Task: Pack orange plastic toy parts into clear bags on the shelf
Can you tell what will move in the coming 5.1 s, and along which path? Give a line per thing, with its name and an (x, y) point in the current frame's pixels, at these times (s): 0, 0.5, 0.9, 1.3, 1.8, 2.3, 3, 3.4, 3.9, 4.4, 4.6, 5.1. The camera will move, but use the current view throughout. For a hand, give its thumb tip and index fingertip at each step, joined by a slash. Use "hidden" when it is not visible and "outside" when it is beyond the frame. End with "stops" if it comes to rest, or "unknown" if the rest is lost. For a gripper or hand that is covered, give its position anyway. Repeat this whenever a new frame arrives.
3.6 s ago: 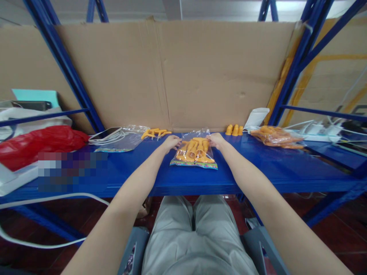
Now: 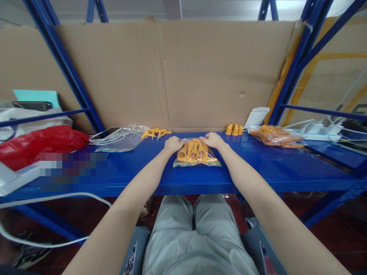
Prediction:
left hand: (185, 140)/(180, 147) (185, 141)/(184, 136) (182, 142)/(191, 142) (188, 140)/(192, 142) (186, 142)/(195, 142) (183, 143)/(190, 143) (181, 143)/(183, 146) (180, 143)/(179, 146) (194, 142)/(197, 140) (192, 146)/(196, 145) (192, 145)/(196, 145) (194, 142)/(197, 145)
right hand: (201, 137)/(204, 142) (200, 138)/(198, 133) unknown

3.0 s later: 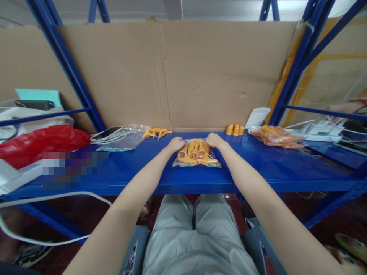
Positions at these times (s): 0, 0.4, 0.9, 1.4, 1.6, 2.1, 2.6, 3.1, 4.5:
clear bag of orange parts: (196, 153) (195, 153) (196, 154) (192, 156) (190, 156) (189, 150) (189, 149) (190, 147) hidden
left hand: (182, 143)/(184, 146) (181, 143)/(179, 146) (195, 142)/(198, 140) (192, 146)/(197, 145) (193, 145)/(197, 145) (195, 142)/(198, 145) (190, 141)/(198, 142) (185, 136)/(192, 138) (194, 144)/(201, 142)
right hand: (208, 141)/(207, 141) (209, 143)/(209, 144) (201, 137)/(200, 138) (200, 142)/(202, 146) (196, 144)/(203, 148) (195, 139)/(200, 145) (195, 135)/(191, 140) (192, 140)/(191, 139) unknown

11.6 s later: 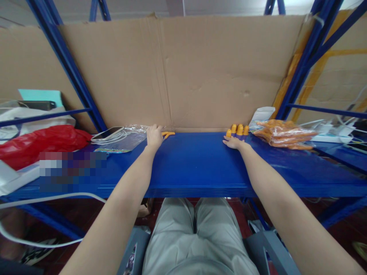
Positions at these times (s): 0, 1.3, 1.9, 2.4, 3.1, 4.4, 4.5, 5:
orange T-handle corkscrew: hidden (179, 141) (186, 139) stops
orange plastic cap: (229, 134) hidden (215, 138) (209, 138) (203, 139) stops
left hand: (161, 131)/(162, 129) (177, 144)/(179, 141) (184, 143)/(184, 137) (185, 143)/(184, 137) (187, 144)/(188, 138) stops

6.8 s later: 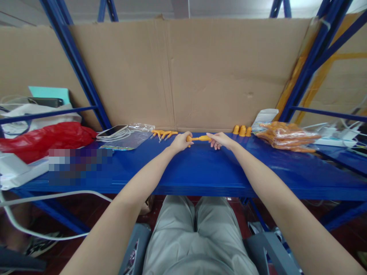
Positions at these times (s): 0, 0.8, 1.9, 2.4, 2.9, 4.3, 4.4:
orange T-handle corkscrew: (192, 139) (192, 139) (192, 139) (191, 139) (193, 138) (224, 135) (226, 134)
orange plastic cap: (205, 138) (205, 138) (205, 139) (205, 139) (205, 138) (228, 138) (230, 138)
left hand: (191, 143)/(191, 138) (191, 144)/(192, 138) (191, 144)/(192, 139) (191, 144)/(192, 139) (192, 143)/(193, 134) (187, 142)/(189, 137) (182, 141)/(182, 135)

